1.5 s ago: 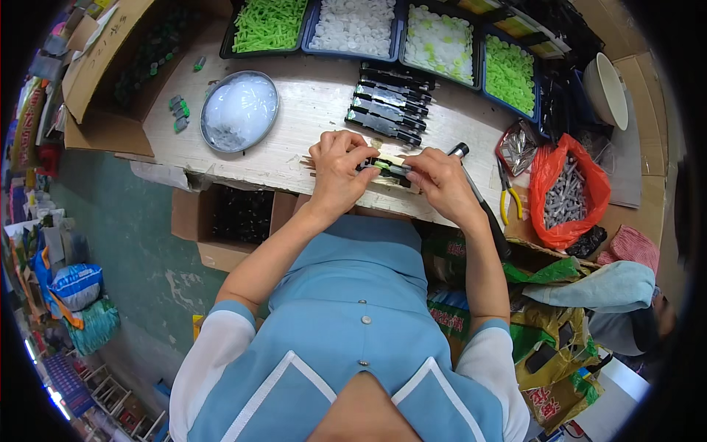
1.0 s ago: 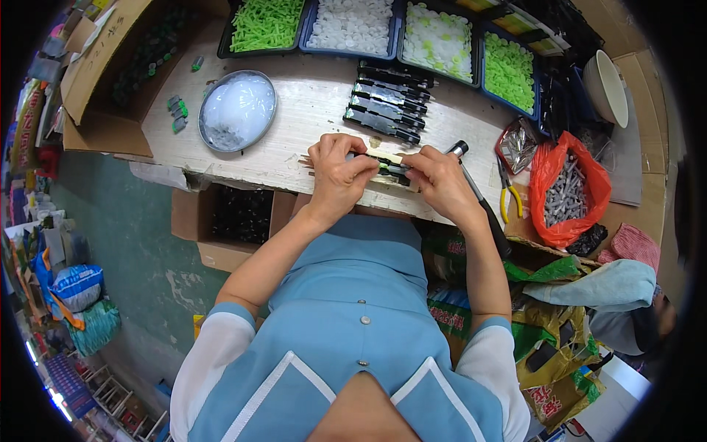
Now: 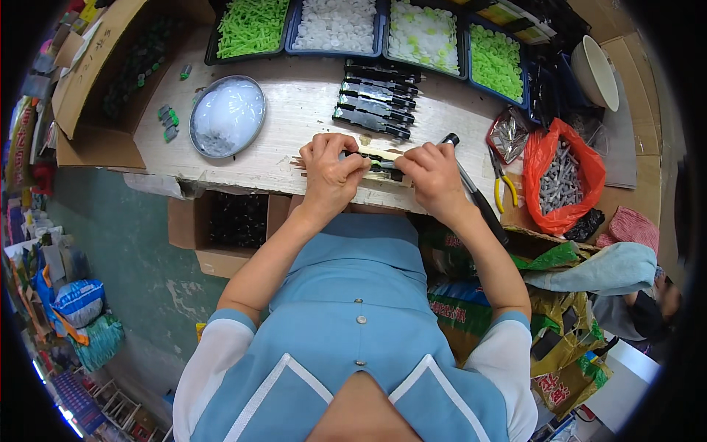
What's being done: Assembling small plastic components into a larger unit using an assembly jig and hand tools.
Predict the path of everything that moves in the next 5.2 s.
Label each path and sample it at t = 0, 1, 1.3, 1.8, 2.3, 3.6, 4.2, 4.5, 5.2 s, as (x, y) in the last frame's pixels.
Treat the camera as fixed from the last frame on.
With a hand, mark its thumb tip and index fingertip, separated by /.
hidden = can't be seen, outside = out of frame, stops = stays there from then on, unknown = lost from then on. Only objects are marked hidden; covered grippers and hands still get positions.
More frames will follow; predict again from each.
yellow-faced mallet: (472, 190) (472, 190) (472, 190) (472, 190) (472, 190) (440, 194) (443, 200) (446, 197) (419, 191)
black plastic housing with gears: (378, 166) (376, 166) (379, 174) (375, 162) (355, 159) (374, 165) (377, 162) (380, 165) (363, 163)
black plastic cover: hidden hidden (482, 6) (406, 115) (352, 155) (372, 161) (374, 159) (380, 161) (363, 159)
left hand: (365, 169)/(366, 167) (361, 169)/(364, 166) (362, 176)/(363, 173) (360, 172)/(360, 149) (334, 170)/(331, 141) (331, 167)/(373, 160) (337, 167)/(373, 159) (336, 166)/(373, 158) (336, 160)/(364, 123)
right hand: (411, 175)/(401, 162) (482, 47)/(474, 36) (494, 3)/outside (403, 125)/(407, 93) (356, 167)/(350, 145) (425, 186)/(426, 172) (421, 186)/(427, 184) (426, 180)/(433, 179) (392, 173)/(401, 171)

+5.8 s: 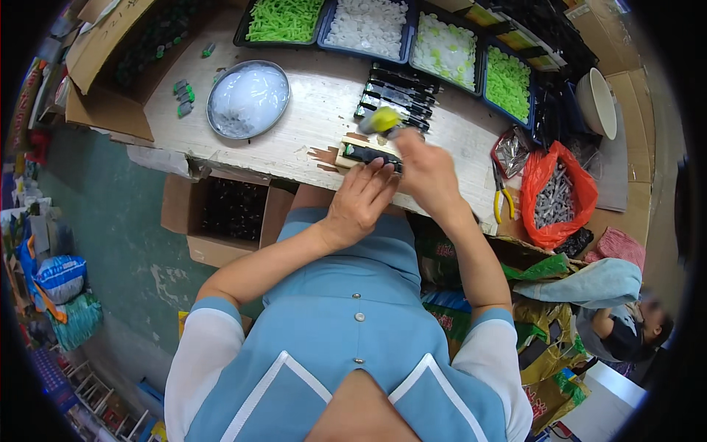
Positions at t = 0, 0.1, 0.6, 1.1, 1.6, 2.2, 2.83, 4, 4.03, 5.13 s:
yellow-faced mallet: (425, 166) (413, 172) (419, 165) (441, 186) (453, 199) (476, 191) stops
black plastic housing with gears: (371, 158) (367, 157) (370, 156) (386, 165) (389, 166) (405, 138) (409, 92) stops
black plastic cover: (371, 155) (367, 155) (370, 154) (386, 162) (389, 163) (405, 134) (409, 90) stops
black plastic shell half: hidden hidden hidden hidden hidden hidden hidden outside outside (446, 50)
left hand: (377, 198)/(393, 176) (378, 200)/(392, 177) (376, 198)/(388, 181) (364, 177)/(373, 147) (366, 181)/(391, 165) (383, 138)/(398, 127) (376, 94)/(383, 86) (185, 130)/(184, 125) (184, 130)/(183, 126) (178, 136)/(176, 133)
right hand: (400, 140)/(403, 142) (382, 148)/(391, 152) (382, 140)/(392, 145) (412, 166)/(419, 169) (424, 182)/(433, 183) (465, 171)/(471, 163) (480, 21)/(482, 6) outside outside (457, 80)/(451, 72)

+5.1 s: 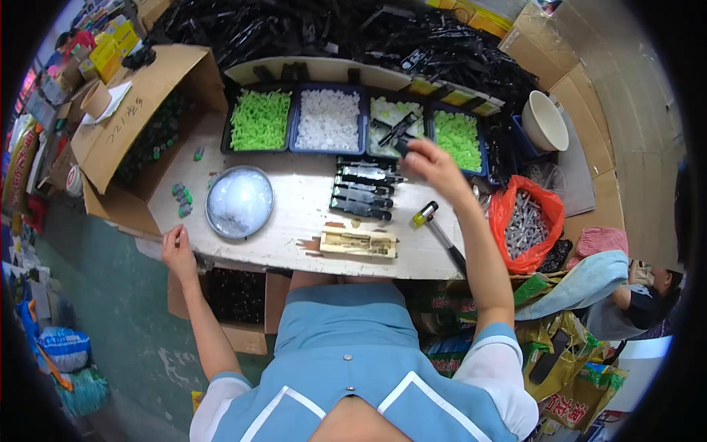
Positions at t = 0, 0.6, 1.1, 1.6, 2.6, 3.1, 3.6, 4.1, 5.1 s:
black plastic shell half: (407, 148) (364, 235) (366, 239) (353, 237) (360, 241) stops
small grey and green plastic part: (184, 210) (184, 210) (185, 213) (226, 221) (330, 237) (330, 237) (330, 237) hidden hidden
small white plastic gear: hidden hidden hidden hidden hidden hidden (312, 132) (331, 164) (377, 246)
left hand: (182, 229)/(180, 226) (186, 223)/(183, 218) (192, 215)/(187, 212) (280, 225)/(280, 222) (329, 178)/(324, 173) (323, 138)/(323, 136) (309, 125)/(314, 124) (358, 214)/(361, 208) (378, 250)/(377, 221)
right hand: (409, 158)/(405, 151) (354, 253)/(348, 233) (346, 251)/(336, 233) (367, 244)/(365, 238) (461, 203)/(459, 197) (479, 207)/(479, 202) (483, 203)/(481, 198) (446, 207)/(445, 200) (388, 235)/(385, 231)

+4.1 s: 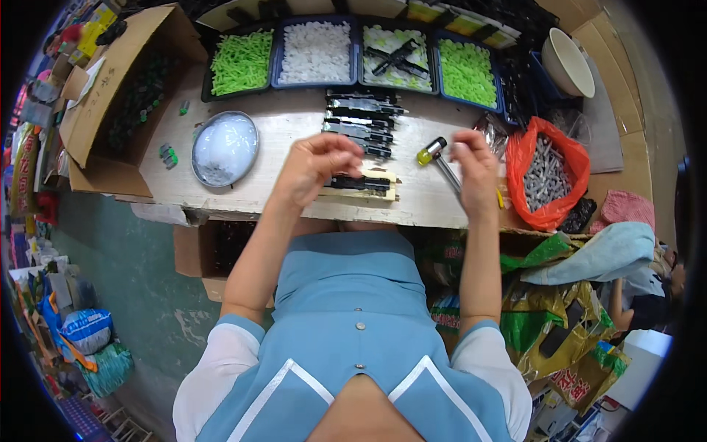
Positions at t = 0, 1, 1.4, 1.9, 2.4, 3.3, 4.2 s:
black plastic shell half: (361, 183) (361, 183) (361, 183) (361, 183) (361, 183) (361, 183) (343, 182)
small white plastic gear: (320, 99) (372, 188) (365, 185) (356, 183) (349, 180) (339, 179) hidden
thin metal pin: hidden (375, 167) (387, 169) (363, 180) (358, 180) hidden hidden
left hand: (350, 152)/(354, 144) (373, 193)/(373, 159) (365, 190)/(370, 168) (353, 189)/(359, 175) (347, 187)/(350, 172) (337, 186)/(341, 173) (327, 174)/(327, 162)
right hand: (457, 147)/(455, 138) (384, 175)/(381, 170) (394, 166)/(391, 162) (369, 179)/(366, 174) (368, 181)/(365, 176) (417, 171)/(415, 165) (352, 178)/(353, 175)

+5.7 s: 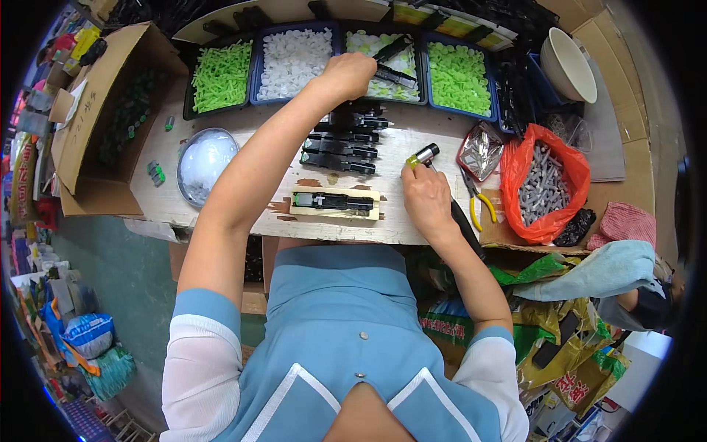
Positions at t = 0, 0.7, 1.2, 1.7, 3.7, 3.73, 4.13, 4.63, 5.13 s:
small green plastic gear: hidden hidden hidden hidden hidden hidden hidden (424, 114) (344, 201)
left hand: (352, 84)/(357, 81) (353, 124)/(355, 118) (332, 214)/(333, 207) (326, 216)/(328, 211) (441, 108)/(436, 101) (443, 109)/(437, 101) (430, 108)/(435, 103) (423, 110)/(425, 110) (336, 200)/(342, 191)
right hand: (413, 184)/(410, 180) (406, 184)/(402, 175) (344, 194)/(340, 192) (335, 203)/(332, 202) (474, 161)/(478, 155) (473, 161)/(479, 155) (479, 155)/(478, 153) (481, 156)/(481, 147) (367, 191)/(362, 184)

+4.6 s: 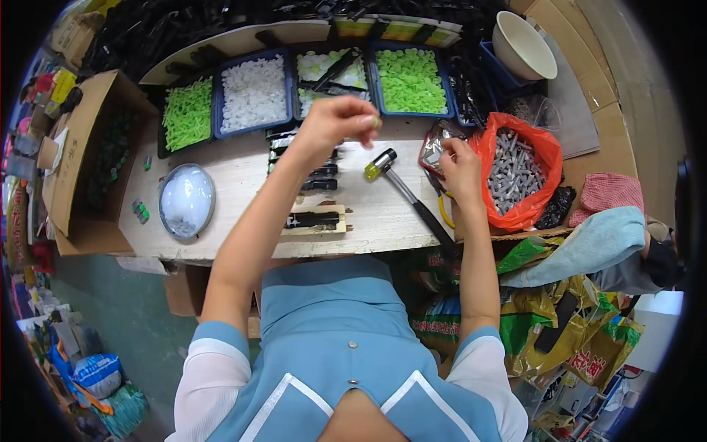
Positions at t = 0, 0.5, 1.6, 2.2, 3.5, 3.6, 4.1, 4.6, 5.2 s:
black plastic shell half: (309, 220) (309, 220) hidden hidden (322, 213) (322, 212) (328, 213) (320, 216) (320, 216)
small green plastic gear: (376, 123) (308, 217) (299, 224) (294, 218) (306, 216) hidden hidden hidden hidden
thin metal pin: hidden (317, 207) (301, 220) (296, 217) hidden hidden hidden hidden hidden
left hand: (373, 118)/(377, 118) (300, 217)/(305, 208) (293, 228)/(293, 221) (290, 222)/(290, 215) (303, 222)/(301, 214) (305, 221)/(303, 212) (310, 222)/(309, 214) (187, 122)/(182, 112) (186, 117)/(183, 103)
right hand: (445, 153)/(444, 145) (327, 205)/(323, 199) (303, 218)/(300, 217) (304, 225)/(300, 219) (371, 179)/(367, 174) (410, 167)/(407, 160) (505, 164)/(515, 153) (504, 160)/(510, 157) (510, 162)/(520, 151)

